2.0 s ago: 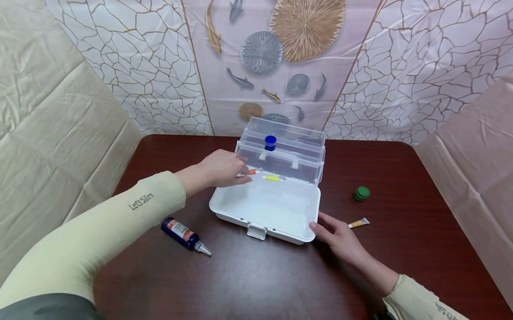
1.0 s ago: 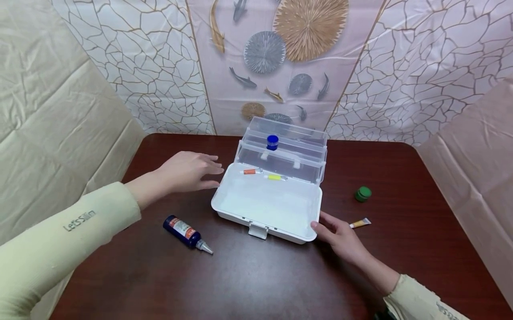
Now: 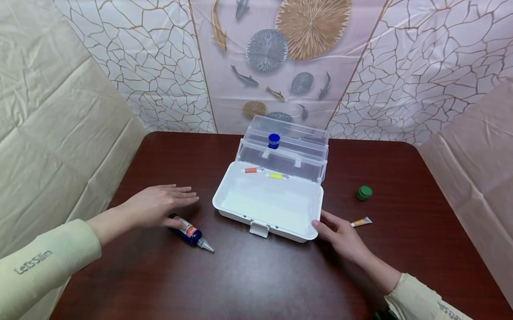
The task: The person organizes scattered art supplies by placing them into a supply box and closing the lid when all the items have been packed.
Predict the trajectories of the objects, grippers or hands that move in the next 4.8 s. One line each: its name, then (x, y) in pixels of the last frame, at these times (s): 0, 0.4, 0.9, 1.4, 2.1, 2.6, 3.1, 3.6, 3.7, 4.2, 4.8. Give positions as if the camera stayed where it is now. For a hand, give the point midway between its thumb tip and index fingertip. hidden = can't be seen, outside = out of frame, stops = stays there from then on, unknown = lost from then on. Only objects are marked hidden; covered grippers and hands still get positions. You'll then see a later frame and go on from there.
dark blue squeeze bottle with nozzle: (188, 231) (188, 231) (188, 231) (190, 231) (192, 230) (193, 222) (207, 208) (233, 205) (236, 205) (247, 201) (251, 205)
left hand: (198, 212) (197, 219) (198, 225) (199, 228) (198, 227) (197, 218) (209, 204) (232, 203) (233, 203) (245, 202) (249, 206)

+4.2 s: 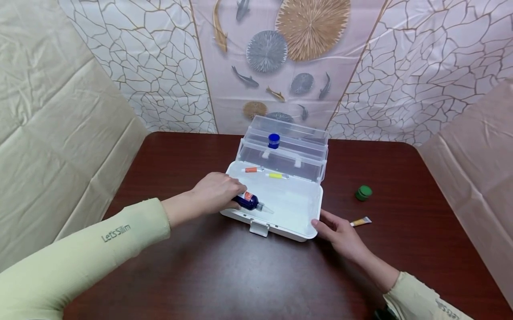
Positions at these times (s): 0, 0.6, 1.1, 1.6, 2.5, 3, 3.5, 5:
left hand: (245, 201) (249, 205) (251, 206) (250, 208) (251, 206) (244, 200) (230, 185) (226, 187)

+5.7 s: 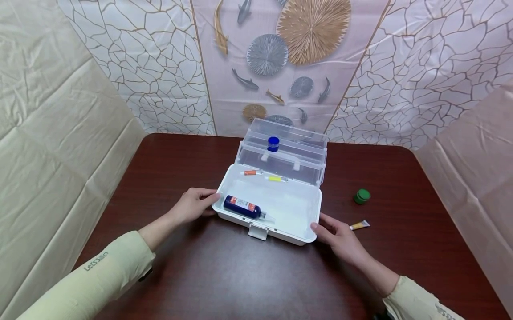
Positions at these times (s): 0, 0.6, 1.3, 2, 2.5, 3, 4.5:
right hand: (316, 217) (321, 214) (355, 186) (369, 182) (381, 182) (374, 189) (364, 193)

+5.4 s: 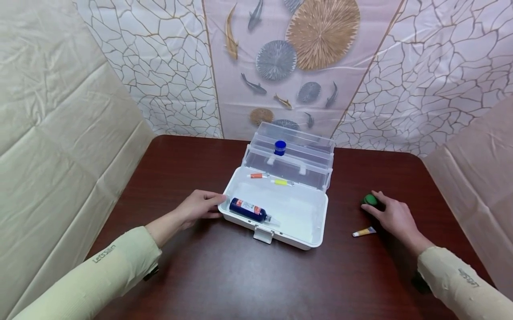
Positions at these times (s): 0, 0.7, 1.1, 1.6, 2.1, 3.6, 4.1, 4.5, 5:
green paint jar: (370, 201) (370, 192) (361, 181) (343, 164) (322, 154) (298, 152) stops
right hand: (370, 197) (370, 190) (362, 180) (343, 164) (322, 157) (300, 153) (298, 151) (305, 147) (332, 153)

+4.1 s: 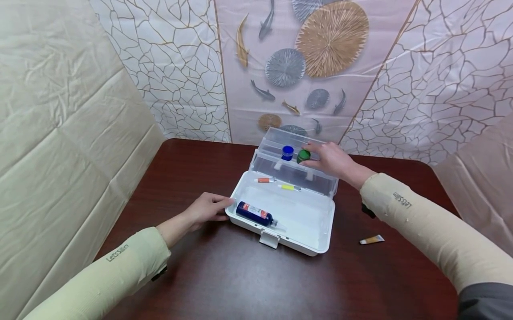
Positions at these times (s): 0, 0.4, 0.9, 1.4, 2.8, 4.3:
right hand: (306, 156) (312, 152) (339, 159) (359, 171) (372, 217) (373, 239)

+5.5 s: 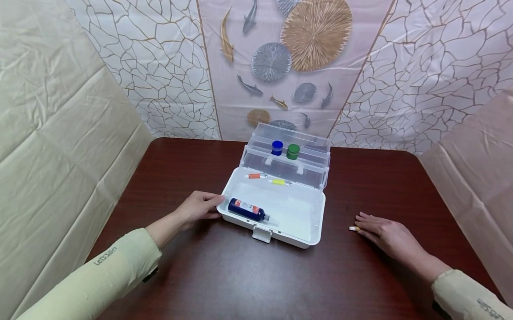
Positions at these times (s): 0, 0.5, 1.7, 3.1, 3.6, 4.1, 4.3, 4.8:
ochre paint tube: (358, 229) (358, 226) (315, 192) (298, 188) stops
right hand: (360, 227) (360, 224) (318, 192) (302, 188) (301, 189) (301, 188) (301, 188) (315, 188)

